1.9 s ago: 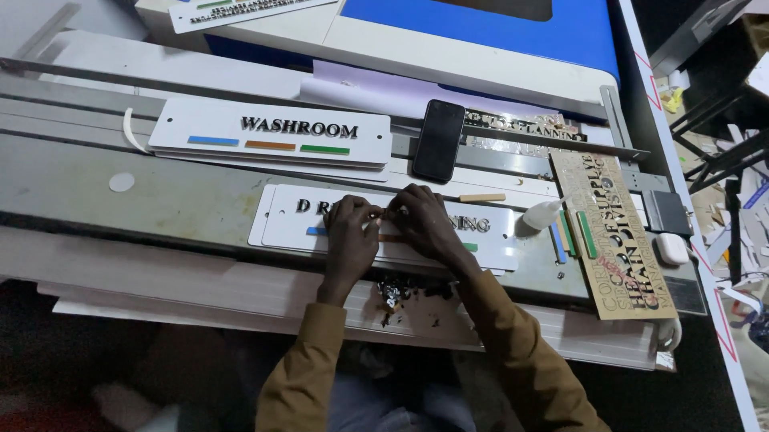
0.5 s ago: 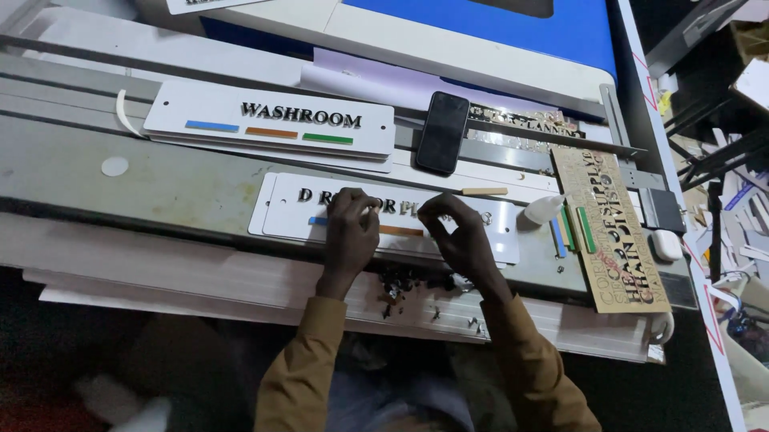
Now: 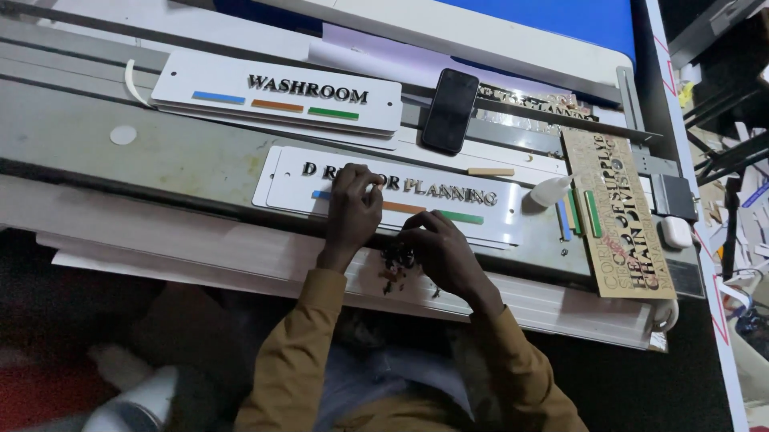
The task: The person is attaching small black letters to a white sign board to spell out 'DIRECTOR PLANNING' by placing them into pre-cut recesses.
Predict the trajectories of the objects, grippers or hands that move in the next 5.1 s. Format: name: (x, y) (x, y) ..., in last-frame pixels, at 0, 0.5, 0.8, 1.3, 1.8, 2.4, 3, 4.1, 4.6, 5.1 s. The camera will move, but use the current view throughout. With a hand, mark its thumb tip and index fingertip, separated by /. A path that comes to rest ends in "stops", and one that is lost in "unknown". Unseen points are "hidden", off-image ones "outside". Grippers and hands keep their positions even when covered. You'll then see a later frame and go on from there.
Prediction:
left hand: (374, 189)/(381, 186) (381, 189)/(386, 186) (388, 190)/(389, 184) (403, 186)/(387, 181) (396, 187)/(387, 179) (395, 189)/(388, 181) (394, 187)/(388, 183) (399, 190)/(388, 183) (394, 186)/(388, 184) (403, 187)/(388, 183)
right hand: (411, 248)/(399, 241) (429, 204)/(425, 202) (419, 181)/(416, 178) (411, 183)/(416, 183) (415, 185)/(416, 184) (416, 181)/(416, 180) (413, 184)/(413, 181) (414, 191)/(406, 175) (418, 181)/(417, 179) (412, 183)/(417, 182)

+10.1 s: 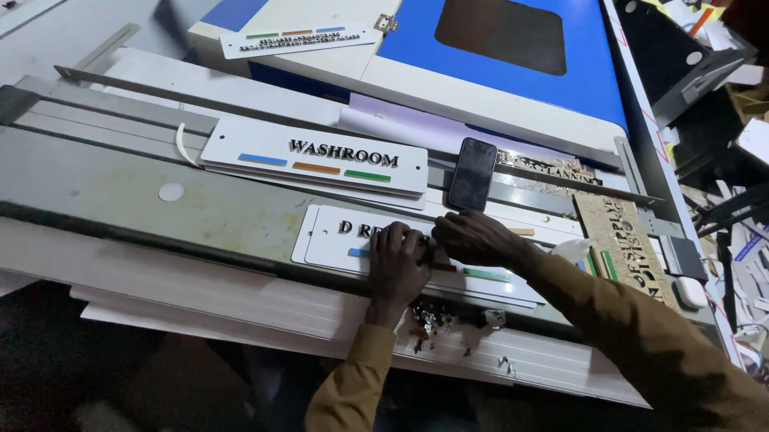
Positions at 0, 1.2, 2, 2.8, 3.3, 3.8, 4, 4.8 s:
small scrap of peeled letter film: hidden (445, 230) (436, 266) hidden hidden hidden hidden hidden
right hand: (444, 245)/(452, 244) (451, 239)/(450, 225) (436, 297)/(444, 288) (459, 244)/(459, 241) (452, 247)/(457, 245) (451, 252)/(453, 245) (453, 251)/(458, 239) (447, 246)/(452, 243)

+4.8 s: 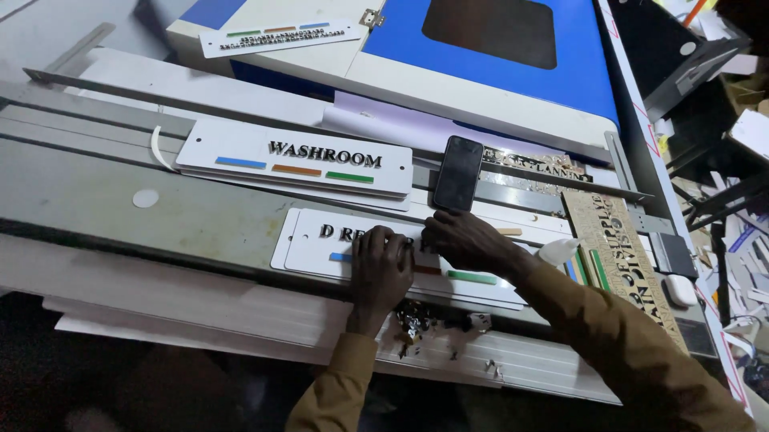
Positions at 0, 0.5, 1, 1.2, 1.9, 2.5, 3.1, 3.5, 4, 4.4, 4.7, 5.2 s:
right hand: (432, 249)/(436, 246) (446, 252)/(445, 244) (440, 251)/(439, 246) (441, 249)/(440, 250) (454, 250)/(451, 247) (457, 283)/(455, 281) (439, 256)/(437, 250) (447, 255)/(443, 243) (455, 272)/(451, 271) (450, 272)/(452, 269) (449, 270)/(450, 267) (460, 265)/(458, 262)

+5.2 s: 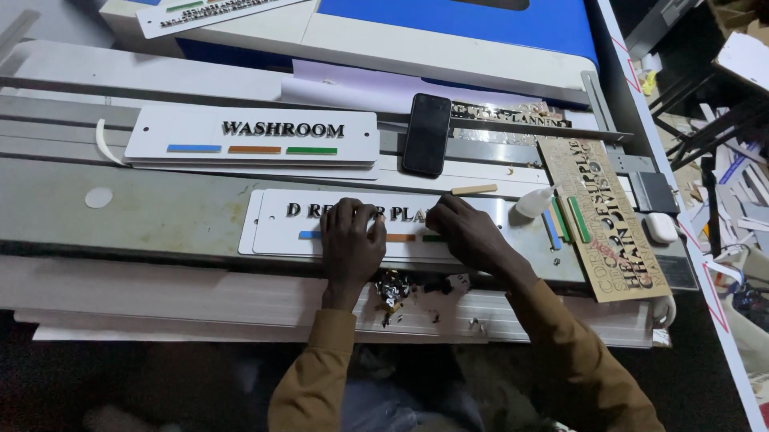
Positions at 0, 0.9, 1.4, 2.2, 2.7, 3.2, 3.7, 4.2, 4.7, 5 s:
left hand: (377, 218)/(374, 217) (379, 218)/(374, 217) (380, 218)/(374, 216) (378, 219)/(374, 217) (390, 216)/(391, 208) (397, 222)/(402, 221) (393, 221)/(398, 214) (406, 251)/(402, 255) (417, 224)/(413, 221) (411, 223)/(408, 219)
right hand: (435, 228)/(433, 226) (429, 244)/(427, 243) (420, 278)/(423, 269) (434, 244)/(430, 243) (436, 218)/(433, 215) (433, 224)/(429, 214) (438, 229)/(432, 212) (436, 219)/(431, 211) (435, 218)/(431, 211) (424, 216)/(422, 209)

